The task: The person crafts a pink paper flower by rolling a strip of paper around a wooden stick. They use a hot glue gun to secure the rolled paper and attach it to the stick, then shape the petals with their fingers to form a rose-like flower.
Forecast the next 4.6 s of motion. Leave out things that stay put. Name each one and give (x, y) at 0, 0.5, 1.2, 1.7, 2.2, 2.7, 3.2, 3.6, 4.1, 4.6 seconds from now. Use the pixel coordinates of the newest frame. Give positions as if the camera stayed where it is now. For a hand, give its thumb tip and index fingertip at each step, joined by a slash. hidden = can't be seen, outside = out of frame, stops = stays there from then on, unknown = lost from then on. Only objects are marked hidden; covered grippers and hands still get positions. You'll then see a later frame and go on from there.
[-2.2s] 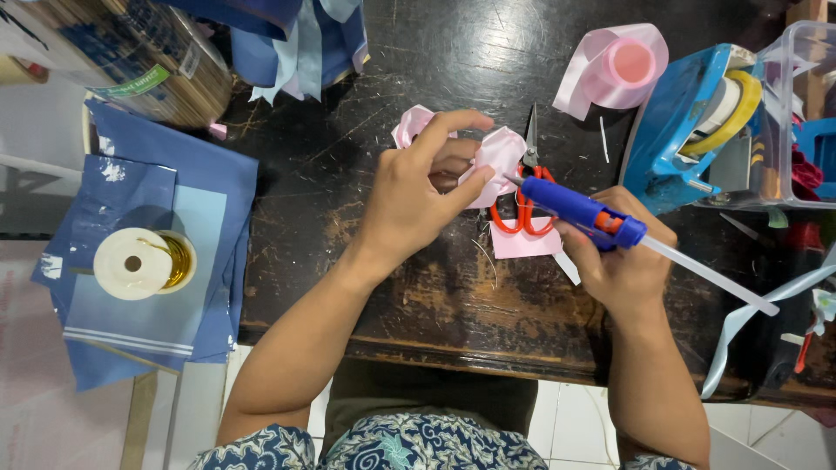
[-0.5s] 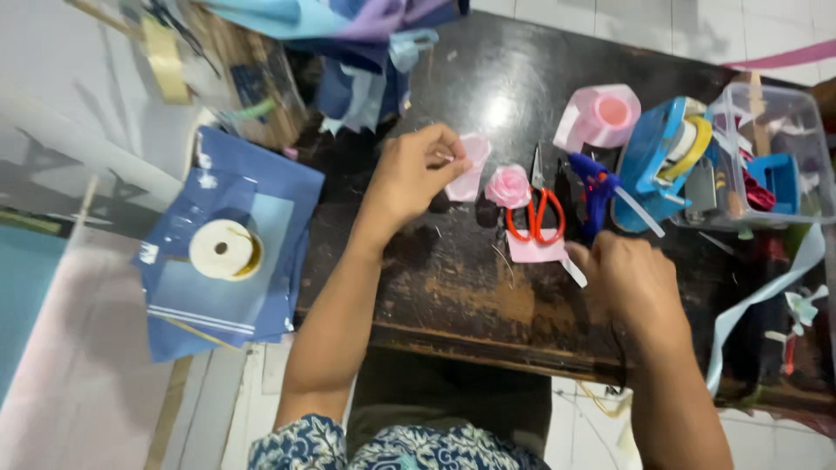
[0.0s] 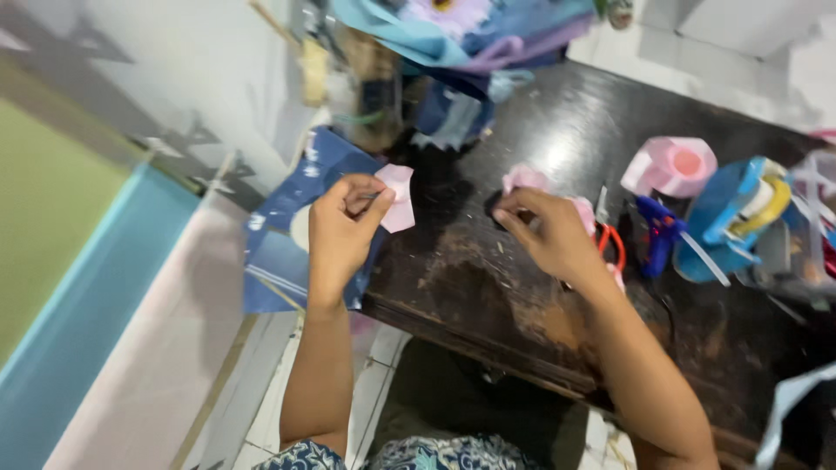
pink ribbon petal strip: (396, 197) (371, 181) (356, 166) (350, 161) (341, 156) (347, 159) (341, 161) (346, 162) (354, 163) (440, 168)
thin wooden stick: hidden hidden hidden hidden hidden hidden hidden hidden (426, 68) (588, 179)
left hand: (390, 192)/(382, 187) (362, 181)/(356, 175) (345, 162)/(341, 157) (340, 158)/(338, 154) (331, 152)/(330, 150) (339, 155)/(337, 152) (328, 156)/(327, 154) (334, 158)/(333, 154) (343, 159)/(340, 155) (429, 165)/(426, 161)
right hand: (498, 217)/(496, 213) (445, 113)/(444, 82) (426, 99)/(432, 86) (418, 79)/(420, 71) (412, 66)/(416, 56) (416, 64)/(421, 50) (408, 64)/(409, 55) (409, 72)/(403, 55) (443, 71)/(441, 58) (588, 232)/(591, 202)

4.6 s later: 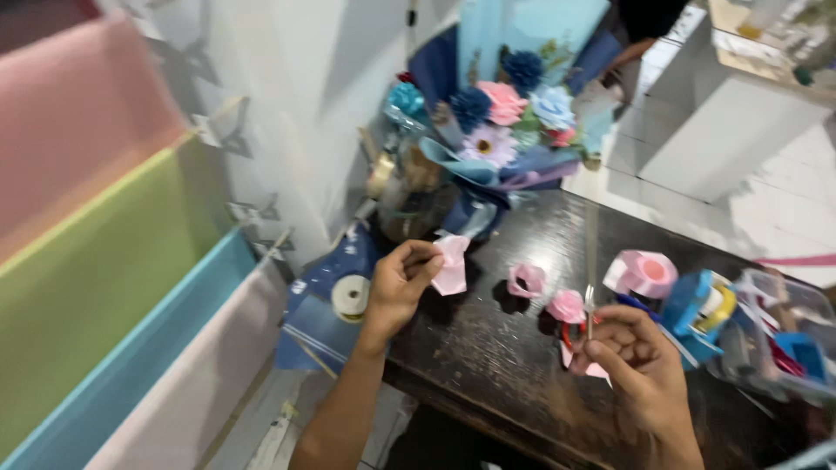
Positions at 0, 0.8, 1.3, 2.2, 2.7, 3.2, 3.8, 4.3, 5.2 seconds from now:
pink ribbon petal strip: (449, 264) (547, 263) (579, 278) (590, 291) (596, 288) (599, 284) (603, 284) (612, 288) (605, 287)
thin wooden stick: (590, 294) (639, 322) (653, 341) (651, 350) (655, 351) (642, 347) (636, 349) (643, 352) (624, 361)
left hand: (439, 260)/(437, 256) (535, 272)/(540, 264) (568, 289)/(575, 274) (579, 304)/(587, 285) (578, 294)/(573, 252) (587, 310)/(575, 274) (589, 307)/(570, 289) (595, 309)/(570, 295) (586, 302)/(553, 302)
right hand: (590, 347)/(593, 316) (665, 338)/(653, 335) (678, 354)/(662, 338) (668, 354)/(646, 344) (663, 357)/(651, 345) (646, 356)/(642, 340) (638, 354)/(634, 341) (648, 359)/(640, 341) (632, 369)/(618, 351)

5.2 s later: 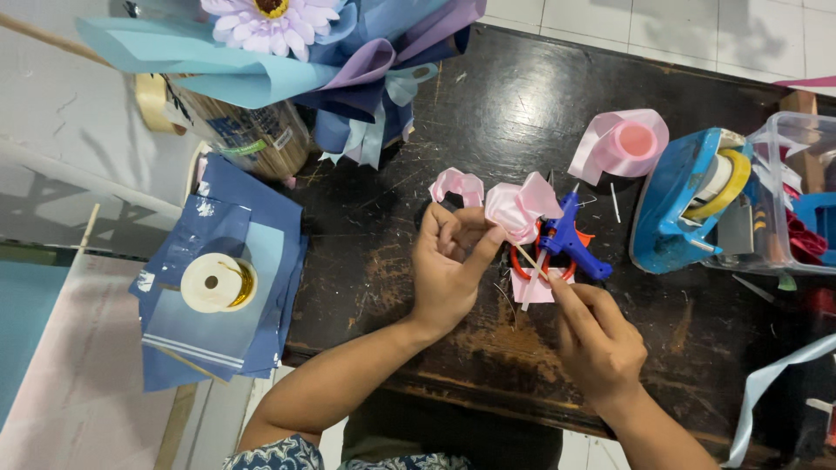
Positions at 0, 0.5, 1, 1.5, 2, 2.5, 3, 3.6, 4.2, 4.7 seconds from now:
pink ribbon petal strip: (520, 206) (520, 209) (525, 209) (515, 216) (521, 211) (510, 217) (516, 218) (518, 226) (514, 232) (523, 243)
thin wooden stick: (559, 289) (560, 287) (564, 284) (558, 281) (580, 279) (591, 286) (599, 290) (608, 292) (615, 293) (621, 307)
left hand: (496, 235)/(454, 243) (488, 234)/(448, 238) (489, 230)/(448, 233) (491, 232)/(444, 230) (504, 239)/(463, 228) (500, 227)/(470, 208) (504, 237)/(475, 215) (514, 236)/(513, 219) (515, 247)/(508, 237) (519, 257)/(513, 246)
right hand: (570, 294)/(551, 280) (567, 294)/(554, 275) (570, 289)/(556, 273) (562, 286)/(548, 269) (577, 273)/(564, 268) (581, 282)/(566, 283) (593, 289)/(576, 278) (595, 284)/(580, 279) (591, 290)/(579, 281) (586, 301)/(576, 289)

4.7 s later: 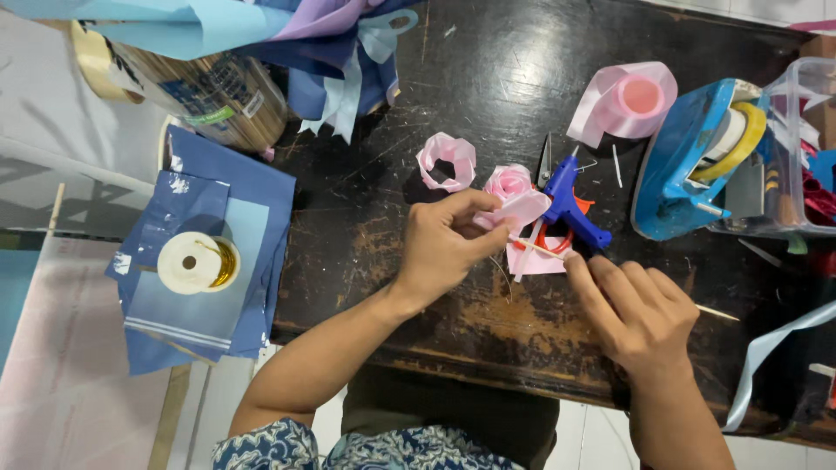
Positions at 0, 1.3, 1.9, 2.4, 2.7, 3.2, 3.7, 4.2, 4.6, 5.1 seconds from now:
pink ribbon petal strip: (515, 211) (522, 226) (519, 221) (514, 222) (515, 223) (509, 229) (512, 228) (505, 220) (508, 220) (511, 224)
left hand: (511, 226)/(504, 215) (519, 240)/(510, 229) (518, 236)/(518, 224) (519, 236)/(513, 230) (519, 239)/(519, 210) (520, 241)/(520, 218) (526, 256)/(531, 215) (515, 242)/(514, 204) (519, 241)/(510, 203) (523, 241)/(520, 201)
right hand: (581, 271)/(570, 258) (591, 268)/(579, 260) (564, 268)/(572, 250) (577, 263)/(571, 263) (579, 264)/(574, 262) (583, 265)/(574, 258) (586, 259)/(578, 257) (572, 263)/(567, 253) (572, 262)/(565, 260) (589, 266)/(574, 254)

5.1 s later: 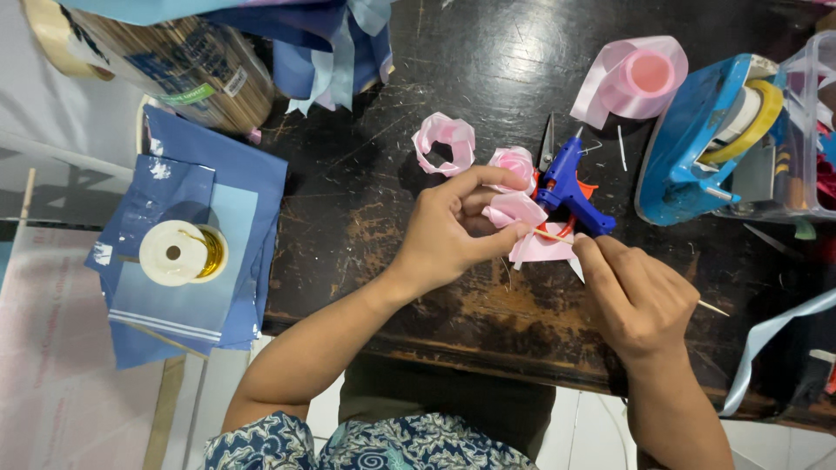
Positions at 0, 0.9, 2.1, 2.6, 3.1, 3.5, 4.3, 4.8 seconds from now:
pink ribbon petal strip: (515, 211) (511, 210) (511, 227) (504, 239) (505, 247) (506, 238) (508, 219) (528, 225)
thin wooden stick: (618, 268) (608, 262) (622, 266) (626, 273) (625, 279) (618, 277) (599, 272) (593, 289)
left hand: (526, 229)/(524, 187) (523, 228)/(507, 190) (525, 240)/(530, 217) (524, 248)/(526, 231) (516, 255)/(524, 242) (508, 238)/(517, 242) (526, 241)/(543, 235) (559, 263)/(554, 244)
right hand: (596, 256)/(580, 243) (585, 250)/(574, 241) (592, 254)/(577, 250) (590, 271)/(575, 255) (591, 264)/(573, 255) (602, 268)/(571, 254) (580, 262)/(577, 262) (583, 277)/(577, 271)

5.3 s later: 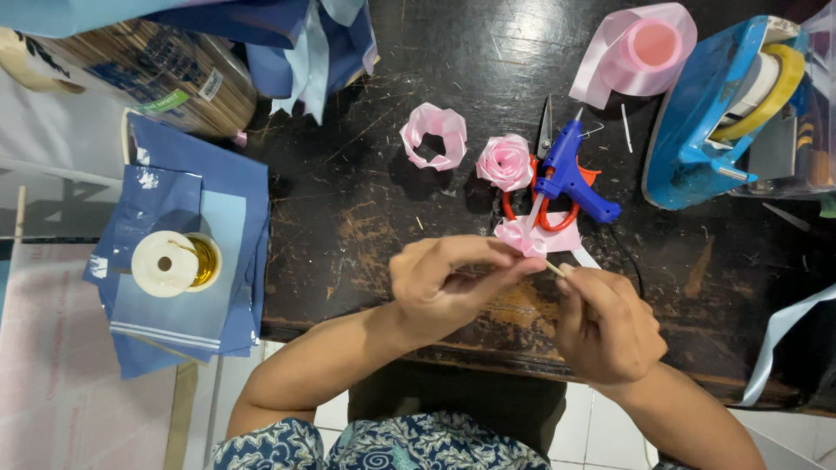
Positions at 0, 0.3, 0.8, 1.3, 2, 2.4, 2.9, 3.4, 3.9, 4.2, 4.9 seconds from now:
blue hot glue gun: (563, 162) (563, 162) (563, 162) (563, 162) (563, 162) (563, 162) (624, 167) (614, 245) (610, 252) stops
pink ribbon petal strip: (520, 236) (524, 226) (518, 232) (527, 220) (524, 224) (473, 167) (439, 144) (484, 175) (493, 186) stops
thin wooden stick: (583, 287) (574, 281) (570, 280) (569, 273) (550, 275) (519, 243) (482, 226) (496, 245) (506, 249) stops
left hand: (530, 262)/(514, 252) (532, 254)/(521, 244) (523, 254)/(484, 268) (521, 237)/(499, 205) (527, 245)/(472, 226) (480, 195)/(421, 200) (449, 169)/(395, 188) (487, 194)/(424, 206) (496, 207)/(427, 218) stops
right hand: (560, 270)/(557, 273) (557, 259)/(553, 263) (556, 263)/(554, 263) (562, 252)/(555, 256) (548, 268)/(539, 291) (625, 196)/(623, 197) (623, 207)/(638, 169) (593, 259)/(594, 246) (591, 266)/(596, 254) stops

